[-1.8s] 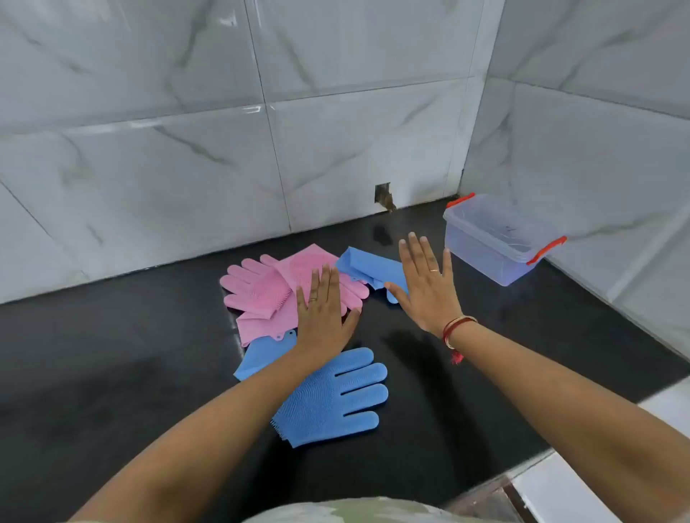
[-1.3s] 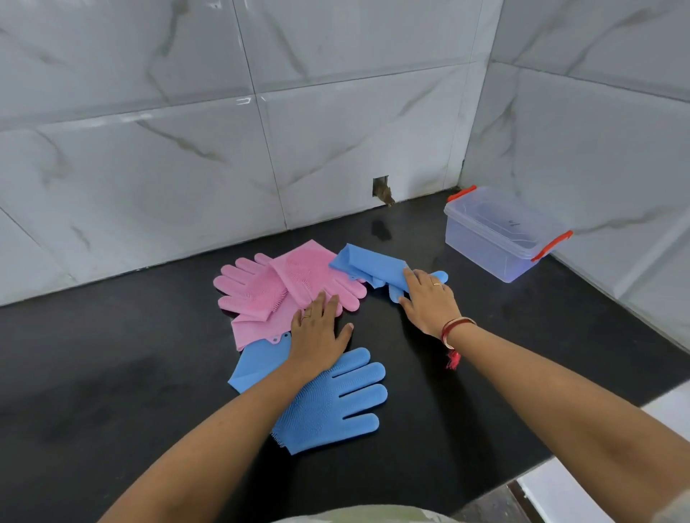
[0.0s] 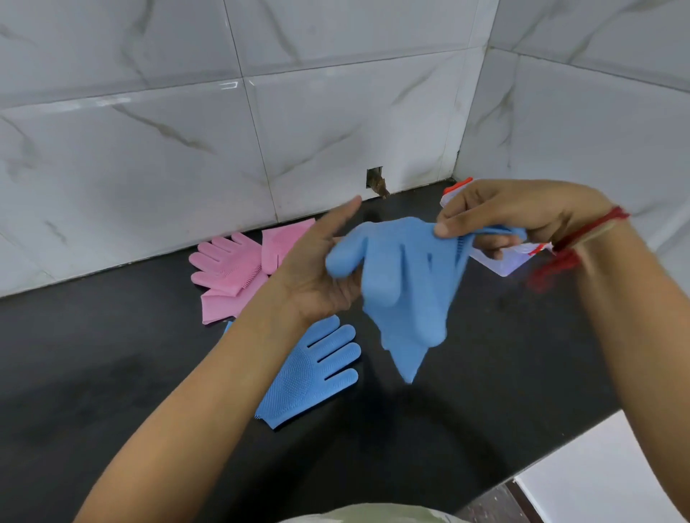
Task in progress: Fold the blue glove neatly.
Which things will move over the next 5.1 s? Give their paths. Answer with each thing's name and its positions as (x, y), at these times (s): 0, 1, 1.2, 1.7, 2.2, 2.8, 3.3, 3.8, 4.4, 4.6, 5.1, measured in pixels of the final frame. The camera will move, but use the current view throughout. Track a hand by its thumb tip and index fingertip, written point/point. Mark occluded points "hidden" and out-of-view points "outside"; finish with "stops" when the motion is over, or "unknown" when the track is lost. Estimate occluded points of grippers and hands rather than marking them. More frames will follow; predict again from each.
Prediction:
blue silicone glove: (410, 280) (415, 342) (424, 347) (403, 353) (403, 353) (403, 353) (403, 353) hidden hidden hidden (404, 319)
blue silicone glove: (305, 372) (305, 372) (305, 372) (281, 373) (292, 320) (420, 364) (418, 341) (416, 350) (419, 348) (415, 350) (403, 319)
left hand: (370, 205)/(408, 234) (403, 327)/(387, 290) (416, 346)/(395, 304) (319, 358)/(289, 319) (279, 293)/(304, 307) (388, 312)/(387, 293) (380, 316)/(373, 294) (371, 304)/(368, 298) (391, 364)/(399, 341) (394, 415)/(403, 383) (409, 377)/(389, 358)
right hand: (435, 236)/(452, 254) (424, 319)/(424, 307) (438, 311)/(436, 291) (360, 342)/(368, 304) (371, 308)/(366, 286) (413, 318)/(408, 296) (415, 301)/(414, 290) (419, 299)/(416, 289) (462, 354)/(440, 339) (476, 376)/(445, 364) (441, 324)/(441, 336)

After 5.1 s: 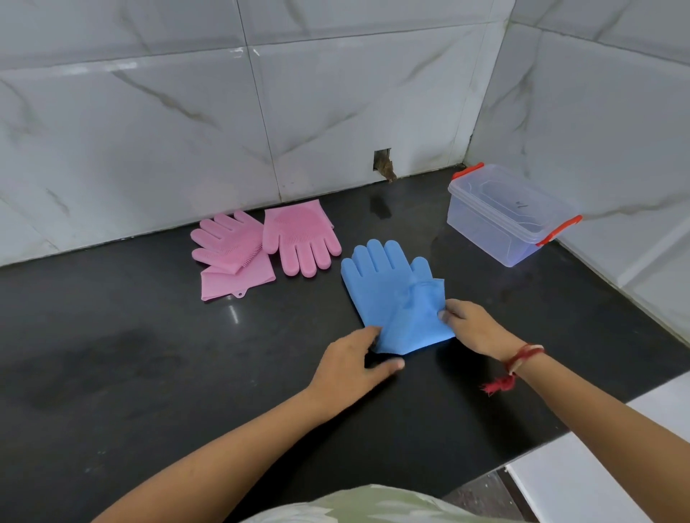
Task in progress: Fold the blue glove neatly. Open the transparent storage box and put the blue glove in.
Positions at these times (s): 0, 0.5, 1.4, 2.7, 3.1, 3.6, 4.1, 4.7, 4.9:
blue silicone glove: (401, 304) (395, 307) (392, 295) (384, 305) (384, 305) (402, 304) stops
blue silicone glove: (401, 304) (395, 307) (393, 296) (384, 305) (384, 305) (402, 304) stops
left hand: (403, 362)/(384, 343) (372, 315)/(361, 343) (376, 284)/(351, 312) (401, 324)/(384, 267) (403, 331)/(388, 269) (390, 292)/(373, 248) (508, 264)/(502, 207) (513, 270)/(521, 211) (514, 269)/(522, 211)
right hand: (441, 311)/(440, 324) (435, 307)/(439, 300) (426, 314)/(415, 295) (392, 285)/(391, 262) (393, 288)/(395, 263) (412, 268)/(426, 244) (564, 216)/(570, 236) (568, 230)/(549, 247) (559, 252)/(548, 258)

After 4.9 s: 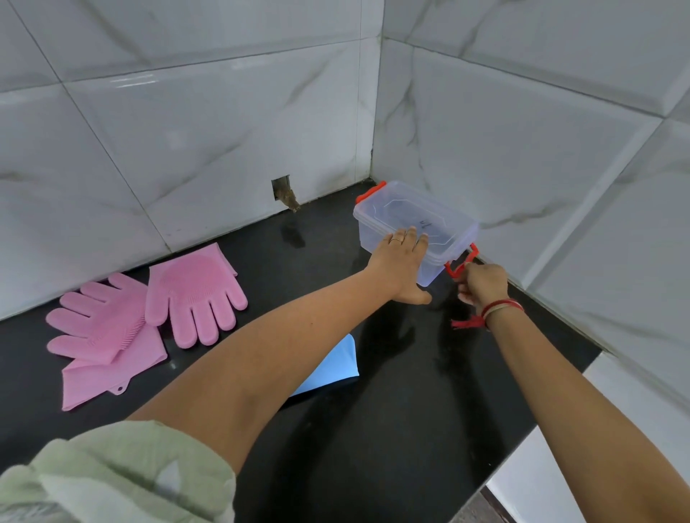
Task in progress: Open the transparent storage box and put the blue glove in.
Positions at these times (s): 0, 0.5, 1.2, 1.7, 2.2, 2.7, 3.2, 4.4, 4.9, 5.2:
blue silicone glove: (334, 367) (334, 367) (334, 367) (334, 367) (334, 367) (334, 367) (334, 367) (302, 359) (299, 356) (302, 346)
blue silicone glove: (334, 367) (334, 367) (334, 367) (334, 367) (334, 367) (334, 367) (334, 367) (302, 359) (299, 356) (302, 346)
transparent box lid: (418, 219) (418, 219) (418, 219) (406, 229) (420, 230) (427, 219) (517, 247) (515, 327) stops
left hand: (429, 294)/(426, 232) (426, 273)/(428, 237) (360, 191)/(358, 209) (365, 210)/(365, 218) (368, 210)/(364, 218) (367, 209)/(362, 217) (346, 200)/(348, 222) (312, 332)/(290, 307) (268, 365)/(269, 369) (285, 354)/(276, 364)
right hand: (467, 267)/(459, 275) (410, 210)/(411, 204) (405, 216)/(410, 205) (397, 189)/(384, 183) (375, 191)/(362, 193) (389, 166)/(376, 173) (578, 209)/(577, 201) (512, 347)/(501, 335) (340, 338)/(337, 348) (325, 342)/(330, 350)

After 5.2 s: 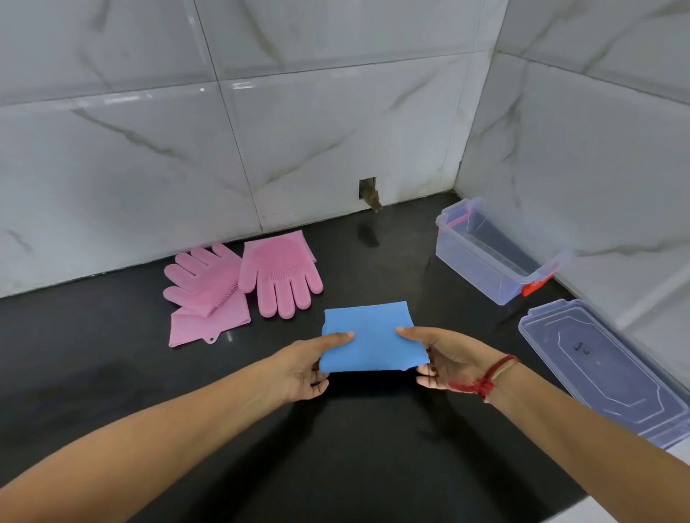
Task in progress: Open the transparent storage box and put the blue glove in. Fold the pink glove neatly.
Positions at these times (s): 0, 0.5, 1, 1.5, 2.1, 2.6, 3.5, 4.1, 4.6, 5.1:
blue silicone glove: (371, 336) (463, 239) (504, 230) (497, 249) (486, 265) (492, 259) stops
blue silicone glove: (371, 336) (463, 239) (504, 230) (497, 249) (486, 265) (492, 259) stops
pink silicone glove: (279, 270) (279, 270) (279, 270) (279, 270) (279, 270) (279, 270) (278, 265) (305, 289) (335, 311) (336, 364)
left hand: (355, 339)/(343, 348) (444, 223)/(435, 225) (493, 210)/(482, 216) (479, 240)/(472, 235) (483, 247)/(475, 246) (329, 287)/(321, 254) (279, 279)/(281, 284) (307, 222)/(296, 250) (330, 182)/(353, 240) (355, 323)/(335, 282)
right hand: (395, 337)/(397, 346) (480, 248)/(472, 237) (523, 234)/(520, 228) (505, 264)/(517, 256) (494, 260)/(494, 252) (405, 252)/(403, 245) (298, 315)/(300, 278) (333, 217)/(339, 210) (355, 209)/(303, 222) (332, 249)/(308, 297)

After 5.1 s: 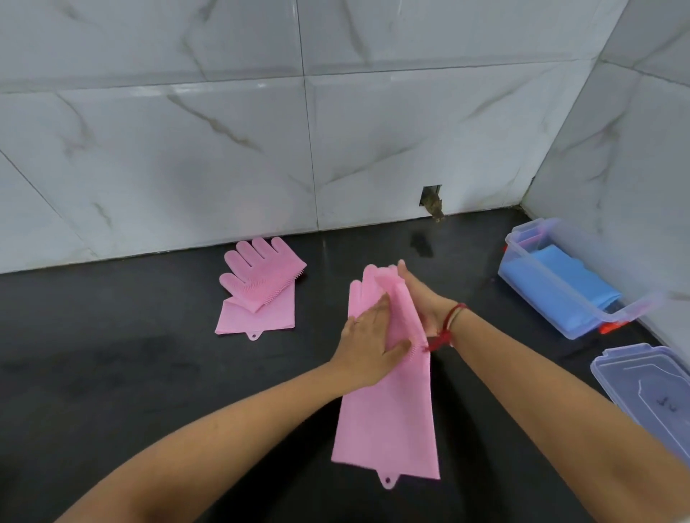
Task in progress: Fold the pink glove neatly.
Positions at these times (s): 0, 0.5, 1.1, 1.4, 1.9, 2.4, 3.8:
pink silicone glove: (390, 377) (415, 372) (414, 394) stops
pink silicone glove: (260, 284) (260, 284) (260, 284) (260, 284) (269, 282) (280, 285) (389, 368)
left hand: (412, 337)/(393, 291) (423, 370)/(395, 320) (386, 339)/(375, 304) (334, 303)/(317, 277) (258, 287)/(226, 274) (273, 229)/(274, 218) (339, 246)/(385, 279)
right hand: (396, 257)/(364, 302) (428, 314)/(424, 305) (383, 349)/(388, 311) (379, 351)/(391, 310) (344, 341)/(352, 300) (349, 313)/(364, 276) (392, 281)/(353, 268)

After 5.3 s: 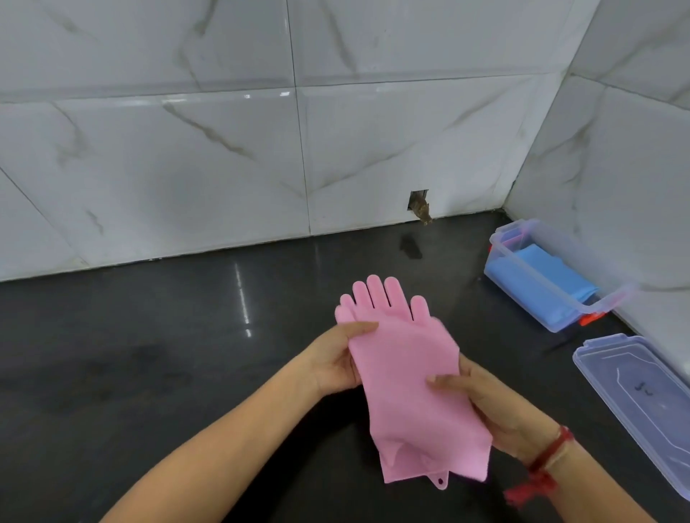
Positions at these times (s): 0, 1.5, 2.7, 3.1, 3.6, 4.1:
pink silicone glove: (404, 466) (404, 466) (404, 466) (404, 466) (398, 364) (394, 344)
pink silicone glove: (415, 388) (403, 370) (407, 370) (408, 373) (397, 361) (393, 342)
left hand: (382, 331)/(391, 331) (370, 312)/(368, 315) (399, 416)/(401, 371) (391, 440)/(402, 399) (389, 452)/(396, 397) (372, 361)/(364, 390)
right hand: (423, 384)/(412, 346) (441, 416)/(422, 391) (478, 427)/(460, 398) (492, 437)/(440, 413) (460, 400)/(443, 400) (433, 343)/(431, 319)

